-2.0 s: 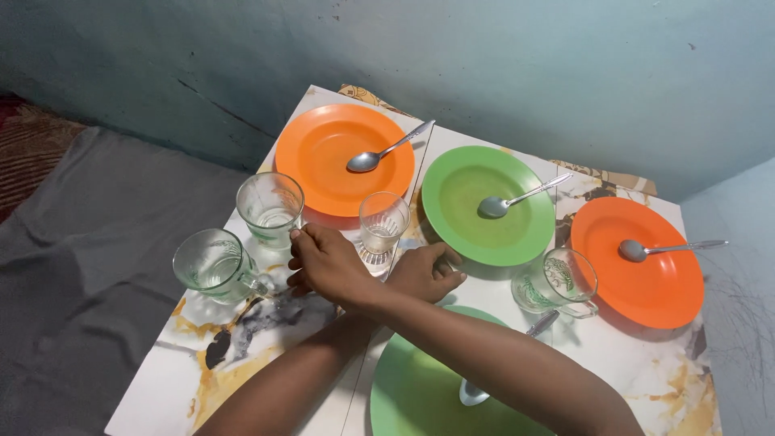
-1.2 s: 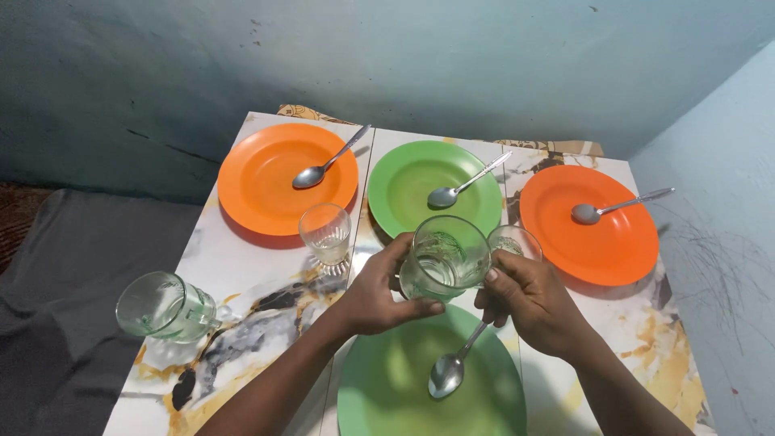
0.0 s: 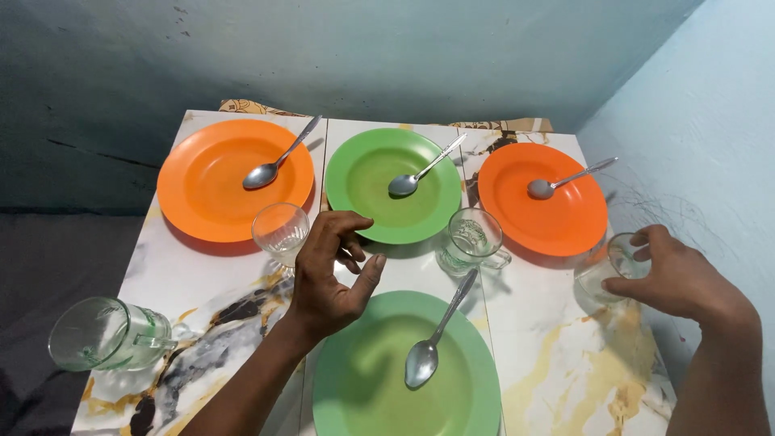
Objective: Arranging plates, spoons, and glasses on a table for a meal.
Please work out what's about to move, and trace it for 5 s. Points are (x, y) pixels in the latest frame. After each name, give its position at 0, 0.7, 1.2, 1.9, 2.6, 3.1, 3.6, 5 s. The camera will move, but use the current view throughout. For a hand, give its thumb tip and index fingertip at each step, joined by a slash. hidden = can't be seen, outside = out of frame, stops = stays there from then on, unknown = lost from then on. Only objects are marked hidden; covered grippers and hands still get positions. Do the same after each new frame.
green-patterned glass mug: (615, 271) (599, 273) (602, 279) stops
green-patterned glass mug: (111, 335) (111, 335) (111, 335) (98, 332) (319, 212) (372, 238) (339, 274) (321, 296)
left hand: (380, 259)/(365, 222) (382, 268)/(377, 241) (391, 276)/(370, 244) (385, 272)/(367, 251) (363, 252)/(365, 251) (378, 289)/(332, 204) (349, 307)/(316, 245) (342, 329)/(306, 278)
right hand: (606, 288)/(647, 245) (601, 291)/(630, 247) (488, 330)/(486, 240) (116, 345)/(148, 355) (375, 219)/(364, 260) (429, 237)/(415, 261) (386, 261)/(385, 268) (357, 281)/(360, 282)

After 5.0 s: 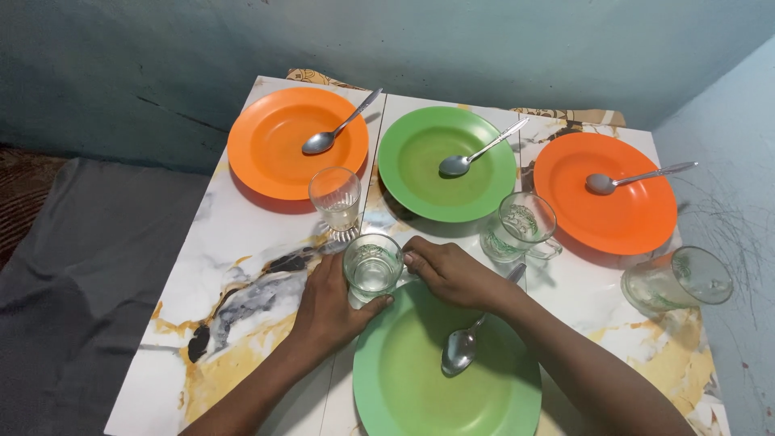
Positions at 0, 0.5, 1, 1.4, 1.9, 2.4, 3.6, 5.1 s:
green-patterned glass mug: (373, 268) (370, 269) (370, 269) (370, 269) (370, 269) (370, 269) (370, 269) (262, 231)
clear ribbed drinking glass: (337, 200) (337, 200) (335, 202) (334, 200) (339, 200) (207, 210) (193, 218) (193, 218)
left hand: (386, 304)/(357, 251) (329, 289)/(328, 260) (362, 231)/(307, 187) (354, 224)/(320, 191) (364, 212)/(317, 163) (246, 229)/(188, 207) (254, 245)/(152, 212) (297, 243)/(230, 217)
right hand: (406, 259)/(408, 261) (421, 248)/(415, 234) (424, 270)/(407, 248) (431, 267)/(414, 246) (439, 261)/(420, 243) (442, 267)/(425, 246) (521, 215)/(532, 179) (505, 223)/(518, 182)

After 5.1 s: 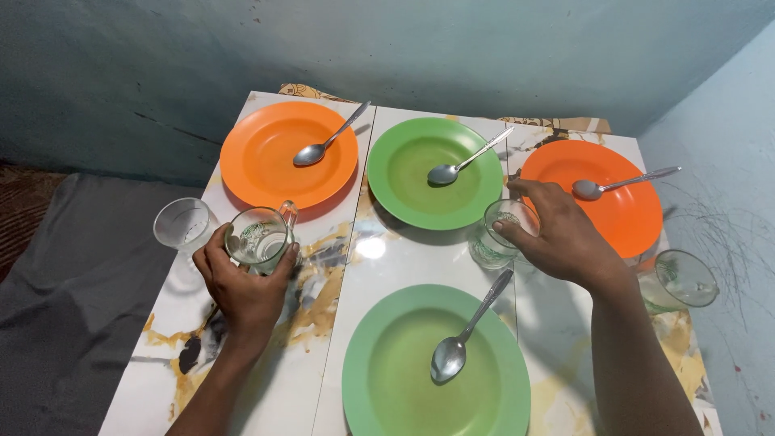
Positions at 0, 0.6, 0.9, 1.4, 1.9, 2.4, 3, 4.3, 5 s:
green-patterned glass mug: (676, 282) (676, 282) (676, 282) (676, 282) (676, 282) (676, 282) (676, 282) (676, 282) (657, 291)
green-patterned glass mug: (503, 234) (504, 234) (503, 234) (509, 229) (471, 220) (448, 233) (212, 295) (187, 289) (183, 285)
left hand: (294, 251)/(228, 226) (286, 246)/(214, 227) (287, 245)/(215, 240) (291, 255)/(228, 253) (417, 268)/(400, 212) (460, 268)/(428, 199) (251, 322)/(192, 270) (220, 311)/(136, 272) (270, 315)/(169, 234)
right hand: (499, 228)/(511, 187) (500, 227)/(513, 186) (493, 239)/(513, 184) (502, 252)/(519, 190) (454, 250)/(493, 167) (433, 271)/(470, 181) (472, 243)/(497, 167) (585, 244)/(609, 184) (652, 314)/(684, 253)

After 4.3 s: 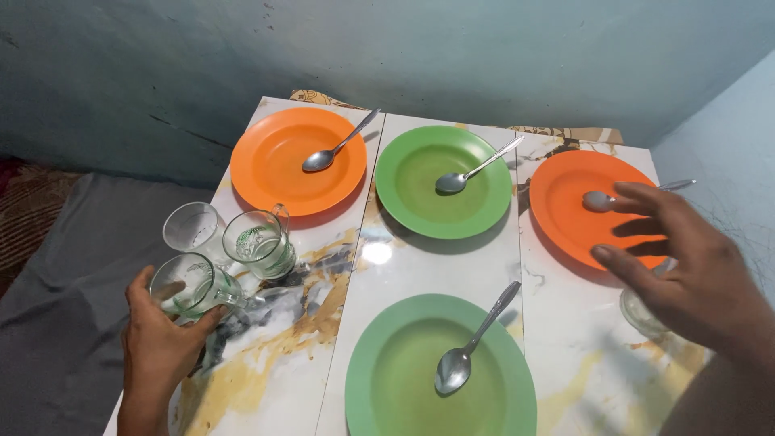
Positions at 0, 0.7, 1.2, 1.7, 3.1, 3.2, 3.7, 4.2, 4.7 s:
green-patterned glass mug: (644, 312) (666, 302) (604, 264) (472, 260) (266, 291) (263, 292) (247, 296) stops
left hand: (225, 311)/(145, 270) (275, 316)/(178, 234) (431, 310)/(420, 237) (480, 309)/(460, 220) (428, 253)/(399, 204) (431, 254)/(403, 204) (427, 255)/(404, 207) (410, 245)/(397, 233) (426, 298)/(422, 289)
right hand: (594, 253)/(620, 193) (662, 325)/(696, 264) (590, 275)/(636, 222) (461, 309)/(495, 213) (307, 289)/(317, 292) (305, 290)/(311, 293) (289, 306)/(297, 306) (486, 237)/(495, 223) (512, 348)/(515, 352)

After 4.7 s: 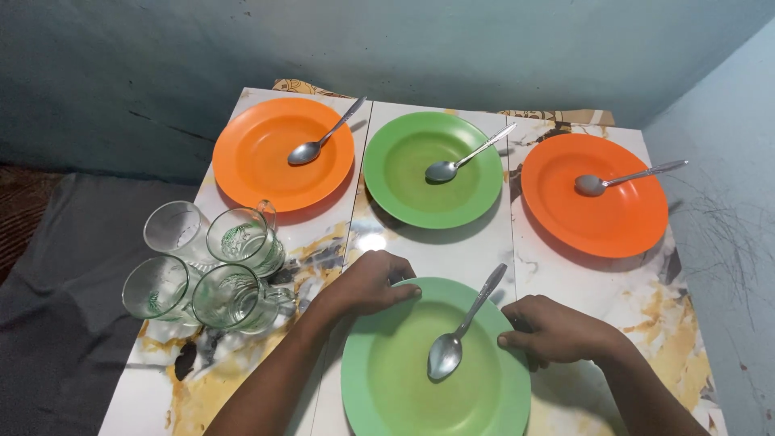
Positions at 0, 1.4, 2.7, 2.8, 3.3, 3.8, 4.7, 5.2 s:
metal spoon: (464, 326) (426, 222) (407, 233) stops
metal spoon: (624, 178) (624, 178) (609, 184) (609, 187) (615, 160) (434, 245) (408, 236) (408, 236)
left hand: (416, 293)/(411, 284) (432, 247)/(429, 256) (411, 246)/(413, 246) (413, 247)/(413, 247) (412, 245)/(413, 245) (414, 251)/(420, 243) (413, 251)/(416, 233) (411, 250)/(414, 233)
right hand: (503, 340)/(506, 344) (433, 292)/(433, 293) (625, 201)/(612, 179) (624, 198)/(611, 182) (612, 154)/(616, 148) (438, 230)/(432, 235) (447, 182)/(448, 194) (465, 177)/(453, 155)

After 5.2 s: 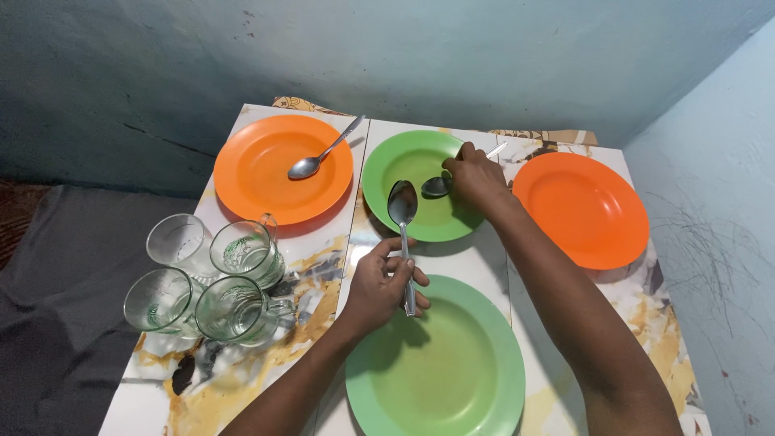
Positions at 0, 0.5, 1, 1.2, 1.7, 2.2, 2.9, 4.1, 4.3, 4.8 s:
metal spoon: (455, 178) (454, 163) (421, 241) (416, 240) (411, 242) (397, 237) (396, 240) (343, 235) (344, 234) (360, 232)
metal spoon: (325, 153) (325, 153) (325, 153) (325, 153) (325, 153) (325, 153) (325, 153) (320, 156) (317, 128) (401, 199)
left hand: (410, 261)/(412, 244) (408, 259)/(410, 242) (412, 259)/(415, 237) (412, 257)/(417, 232) (415, 260)/(415, 234) (398, 248)/(406, 229) (402, 249)/(407, 241) (362, 240)/(366, 244) (364, 237)/(369, 241) (361, 240)/(379, 243)
right hand: (460, 190)/(448, 168) (449, 149)/(452, 157) (421, 221)/(425, 228) (417, 221)/(421, 227) (404, 225)/(411, 231) (399, 224)/(401, 222) (399, 232)/(408, 238) (322, 155)/(320, 151) (330, 136)/(327, 134) (398, 184)/(402, 171)

